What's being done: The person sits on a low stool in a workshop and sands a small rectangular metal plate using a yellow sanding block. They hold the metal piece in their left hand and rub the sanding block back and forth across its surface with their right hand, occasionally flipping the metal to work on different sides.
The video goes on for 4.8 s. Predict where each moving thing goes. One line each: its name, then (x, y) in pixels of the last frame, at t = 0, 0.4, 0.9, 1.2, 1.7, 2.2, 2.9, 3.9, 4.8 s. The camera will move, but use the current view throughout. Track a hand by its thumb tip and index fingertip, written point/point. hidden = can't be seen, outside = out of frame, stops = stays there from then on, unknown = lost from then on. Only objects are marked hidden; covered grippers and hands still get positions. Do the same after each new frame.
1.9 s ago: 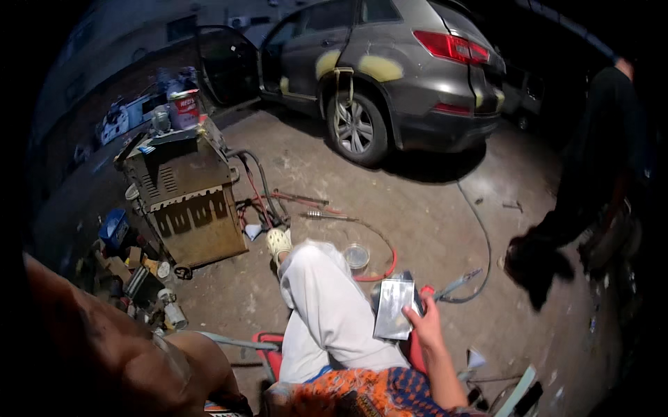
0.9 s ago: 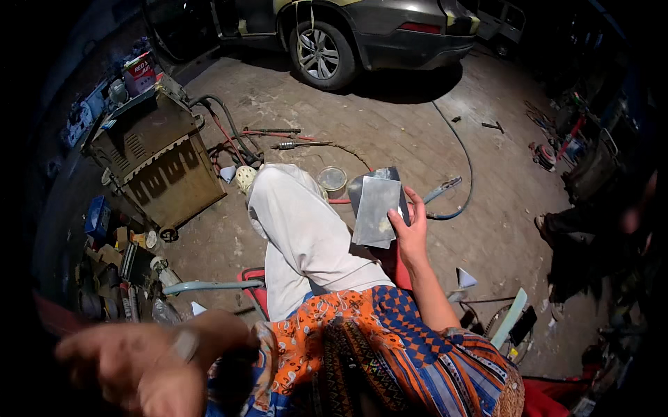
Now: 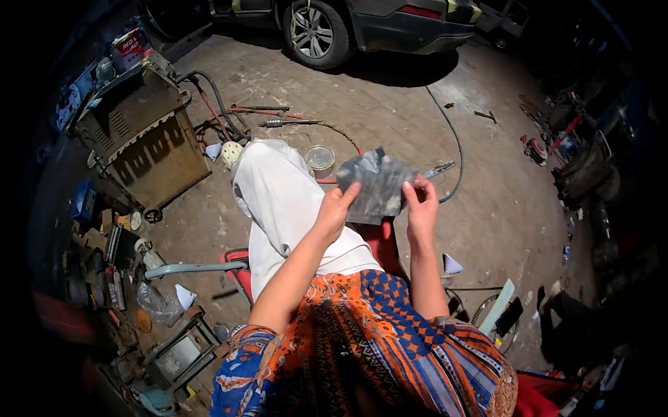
gray rectangular metal plate: (362, 188) (356, 193) (356, 194) (361, 203) (357, 201) (353, 192) (353, 189) (360, 202) (369, 207)
yellow-backed dark sandpaper sheet: (376, 172) (365, 173) (364, 175) (375, 186) (379, 195) (400, 197) (383, 197) (389, 236) (392, 236)
gray rectangular metal plate: (395, 188) (396, 214) hidden hidden hidden hidden hidden hidden hidden
left hand: (355, 185)/(364, 190) (341, 179)/(350, 180) (343, 181)/(350, 182) (360, 190)/(355, 172) (362, 195)/(372, 195) (353, 189)/(359, 184) (354, 192)/(361, 187) (358, 197)/(360, 191) (368, 199)/(372, 194)
right hand: (405, 185)/(410, 185) (405, 199)/(412, 197) (384, 209)/(384, 208) (385, 198)/(388, 186) (384, 195)/(382, 189) (417, 195)/(418, 181) (366, 211)/(372, 195) (378, 198)/(389, 207) (377, 202)/(392, 210)

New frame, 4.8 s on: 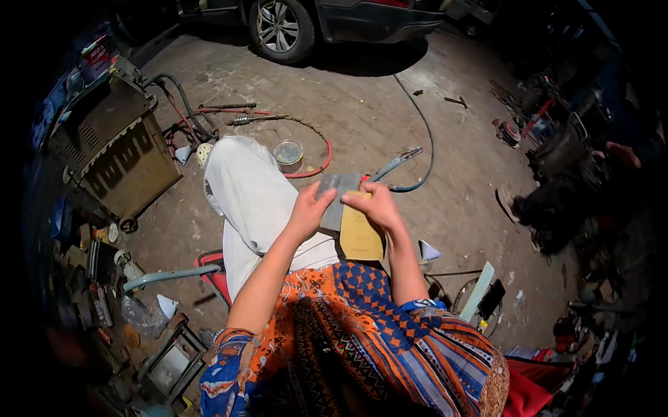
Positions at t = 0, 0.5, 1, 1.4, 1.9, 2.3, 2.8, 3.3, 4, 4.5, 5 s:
gray rectangular metal plate: (336, 199) (337, 207) (343, 177) (326, 167) (329, 168) stops
yellow-backed dark sandpaper sheet: (361, 227) (365, 222) (357, 210) (347, 225) (346, 226) (346, 222) (343, 225) (346, 227) (353, 219) (338, 226) (347, 220)
left hand: (334, 191)/(338, 185) (339, 197)/(343, 192) (336, 198)/(343, 194) (320, 185)/(324, 181) (329, 186)/(334, 191) (333, 188)/(338, 187) (334, 187)/(336, 190) (334, 186)/(338, 189) (334, 188)/(339, 189) (331, 185)/(336, 184) (335, 187)/(337, 190)
right hand: (344, 194)/(360, 201) (356, 186)/(363, 190) (378, 169)/(376, 175) (347, 184)/(350, 193) (343, 190)/(357, 198) (349, 181)/(363, 194) (348, 182)/(358, 193) (345, 184)/(356, 195) (356, 176)/(364, 190) (340, 185)/(352, 198) (354, 176)/(360, 189)

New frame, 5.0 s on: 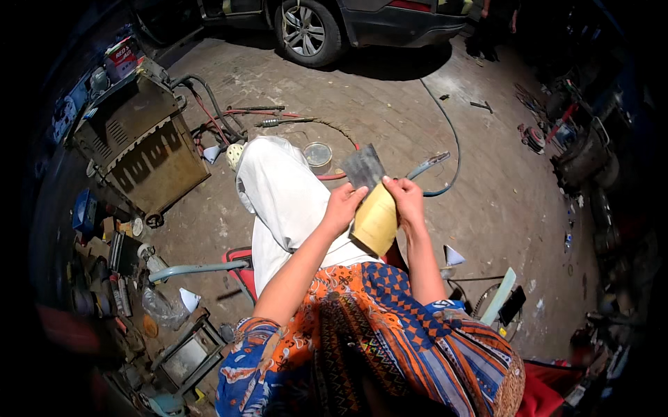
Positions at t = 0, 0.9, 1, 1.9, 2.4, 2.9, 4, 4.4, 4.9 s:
yellow-backed dark sandpaper sheet: (376, 221) (381, 220) (379, 220) (375, 217) (381, 216) (390, 228) (380, 222) (374, 225) (373, 222)
left hand: (364, 188)/(366, 191) (364, 187)/(365, 191) (363, 187)/(365, 191) (362, 187)/(366, 189) (362, 189)/(366, 191) (362, 190)/(367, 191) (360, 186)/(358, 177) stops

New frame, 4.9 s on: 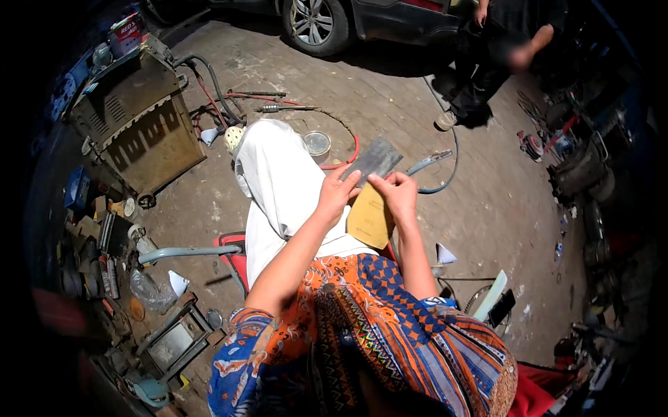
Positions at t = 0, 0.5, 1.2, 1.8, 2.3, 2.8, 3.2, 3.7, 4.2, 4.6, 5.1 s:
gray rectangular metal plate: (372, 164) (373, 167) (369, 161) (368, 161) (372, 163) (370, 161) (366, 161) (358, 152) (347, 144) (351, 144) (358, 144)
yellow-backed dark sandpaper sheet: (371, 215) (380, 208) (371, 208) (367, 214) (374, 207) (378, 202) (374, 199) (372, 180) (367, 164) (369, 168) (369, 172)
left hand: (359, 175)/(357, 166) (359, 174)/(358, 165) (356, 173)/(357, 164) (356, 171)/(357, 163) (360, 173)/(361, 165) (360, 174)/(361, 166) (365, 174)/(362, 162) (361, 164)/(363, 153) (346, 154)/(353, 152) (353, 157)/(358, 154) (362, 165)/(360, 149)
right hand: (374, 176)/(389, 190) (384, 171)/(397, 185) (377, 176)/(387, 187) (371, 175)/(381, 187) (382, 171)/(389, 184) (384, 169)/(397, 176) (376, 177)/(383, 167) (363, 204)/(367, 161) (355, 177)/(355, 154) (356, 186)/(356, 162) (361, 186)/(362, 159)

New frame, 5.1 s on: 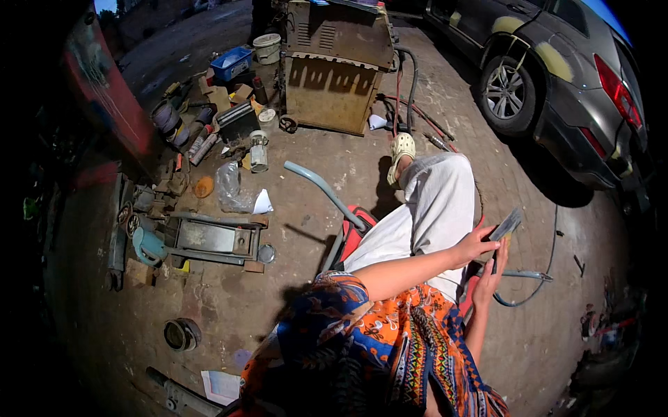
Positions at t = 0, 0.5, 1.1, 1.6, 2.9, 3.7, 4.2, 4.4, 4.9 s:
gray rectangular metal plate: (505, 226) (495, 226) (493, 225) (493, 229) (493, 227) (490, 222) (490, 221) (495, 235) (494, 227)
yellow-backed dark sandpaper sheet: (500, 251) (494, 250) (498, 244) (501, 245) (512, 260) (493, 252) (497, 246) (506, 254) (496, 245)
left hand: (498, 243)/(502, 230) (490, 227)/(494, 238) (491, 228)/(490, 242) (490, 230)/(489, 243) (487, 228)/(493, 230) (483, 222)/(487, 236) (483, 227)/(486, 238) (491, 233)/(494, 239) (490, 230)/(492, 239)
right hand: (490, 257)/(501, 238) (476, 259)/(489, 238) (484, 258)/(498, 234) (484, 260)/(497, 236) (500, 266)/(519, 249) (474, 258)/(485, 237) (476, 259)/(488, 236) (488, 264)/(501, 240) (481, 261)/(491, 238)

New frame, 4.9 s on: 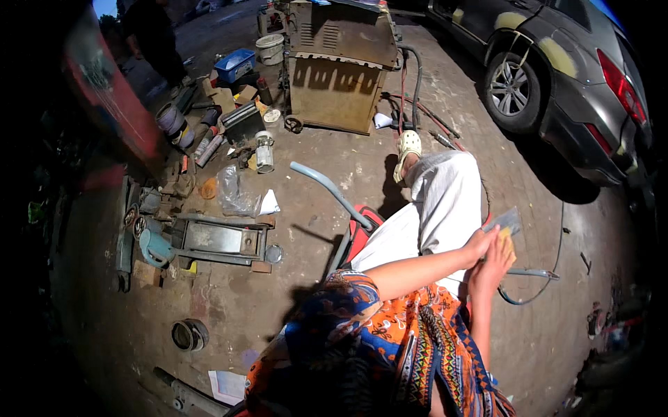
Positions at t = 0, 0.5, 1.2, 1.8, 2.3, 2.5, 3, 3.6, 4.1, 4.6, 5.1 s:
gray rectangular metal plate: (502, 226) (504, 226) (502, 231) (497, 227) (492, 222) (493, 222) (496, 223) (489, 231) (501, 241) stops
yellow-backed dark sandpaper sheet: (504, 245) (507, 248) (521, 261) (511, 253) (511, 250) (497, 256) (501, 252) (500, 250) (529, 263) (520, 273) (524, 271)
left hand: (498, 229)/(500, 239) (498, 229)/(501, 242) (495, 227)/(502, 229) (490, 227)/(495, 231) (488, 223)/(493, 231) (486, 224)/(491, 233) (487, 226)/(492, 233) (485, 225)/(490, 233) (496, 230)/(502, 237) (497, 239)/(500, 238) (492, 253)/(497, 246)
right hand: (489, 261)/(499, 238) (489, 261)/(500, 237) (512, 262)/(531, 246) (491, 260)/(505, 238) (489, 247)/(505, 230) (478, 255)/(493, 235) (480, 257)/(494, 236) (484, 264)/(493, 242) (524, 266)/(530, 254) (533, 275)/(530, 270) (532, 272)/(533, 258)

